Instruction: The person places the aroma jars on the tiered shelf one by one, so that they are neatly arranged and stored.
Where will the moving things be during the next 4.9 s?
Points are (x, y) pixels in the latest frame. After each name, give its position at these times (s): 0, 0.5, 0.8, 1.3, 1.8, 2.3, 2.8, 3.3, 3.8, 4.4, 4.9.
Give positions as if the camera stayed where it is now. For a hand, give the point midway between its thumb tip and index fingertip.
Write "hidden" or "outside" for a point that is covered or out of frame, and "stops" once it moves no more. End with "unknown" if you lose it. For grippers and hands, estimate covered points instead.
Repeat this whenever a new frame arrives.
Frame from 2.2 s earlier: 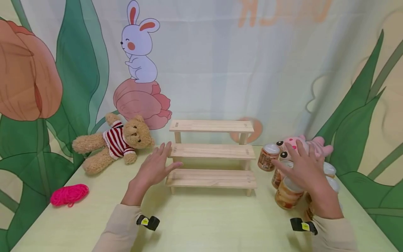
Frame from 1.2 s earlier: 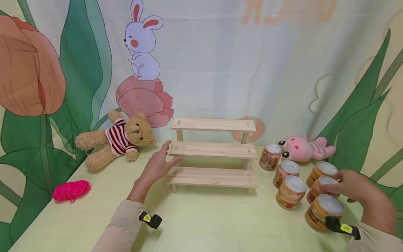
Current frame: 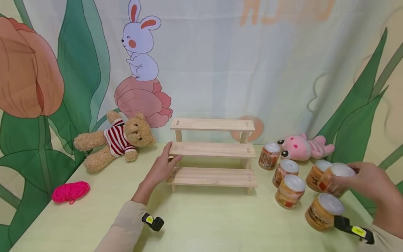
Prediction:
orange aroma jar with white lid: (336, 180) (339, 163) (338, 160) (329, 156) (297, 153) (255, 155) (212, 133) (201, 120) (198, 115) (195, 112) (195, 112)
right hand: (327, 170) (331, 155) (328, 153) (321, 147) (292, 144) (253, 145) (213, 125) (200, 114) (196, 107) (195, 104) (203, 111)

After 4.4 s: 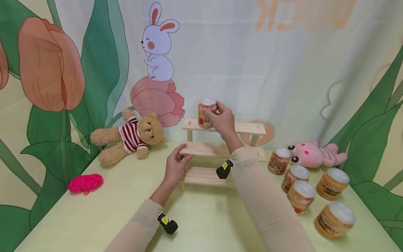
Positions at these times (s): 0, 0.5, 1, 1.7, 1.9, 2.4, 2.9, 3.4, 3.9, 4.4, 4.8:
orange aroma jar with white lid: (332, 184) (332, 184) (332, 184) (332, 184) (332, 184) (332, 184) (332, 184) (332, 183) (342, 181) (352, 165) (328, 160)
right hand: (208, 106) (216, 112) (239, 131) (313, 138) (327, 143) (327, 169) (335, 169) (325, 173) (334, 171) (342, 155) (323, 152)

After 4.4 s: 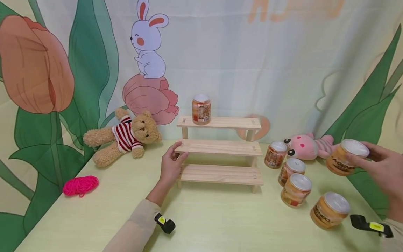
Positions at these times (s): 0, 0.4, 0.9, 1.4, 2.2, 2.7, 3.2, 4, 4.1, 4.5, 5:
orange aroma jar with white lid: (346, 157) (323, 154) (284, 159) (255, 162) (233, 133) (237, 119) (235, 113) stops
right hand: (337, 147) (318, 145) (281, 149) (252, 152) (231, 125) (233, 113) (232, 106) (240, 107) (243, 109) (259, 119) (301, 145)

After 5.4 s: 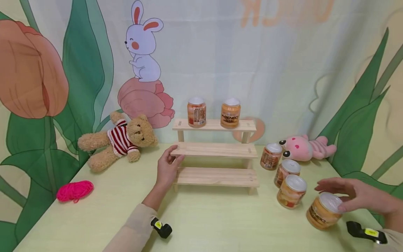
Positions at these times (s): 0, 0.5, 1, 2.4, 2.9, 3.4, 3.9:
orange aroma jar with white lid: (324, 211) (323, 210) (324, 211) (260, 181) (238, 176) (224, 161) (212, 146)
right hand: (315, 186) (316, 194) (315, 197) (257, 170) (234, 165) (221, 152) (209, 137)

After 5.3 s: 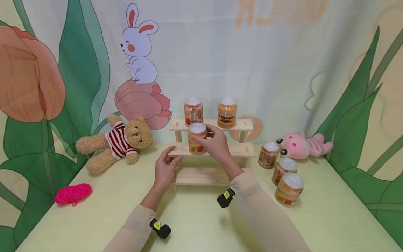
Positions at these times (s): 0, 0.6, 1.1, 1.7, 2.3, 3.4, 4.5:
right hand: (197, 130) (216, 138) (240, 141) (270, 141) (289, 168) (288, 179) (280, 173)

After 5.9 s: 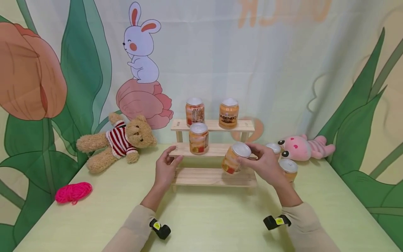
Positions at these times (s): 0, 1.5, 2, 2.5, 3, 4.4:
orange aroma jar with white lid: (236, 158) (227, 141) stops
right hand: (236, 149) (226, 133) (228, 132) (240, 144) (262, 143) (278, 163)

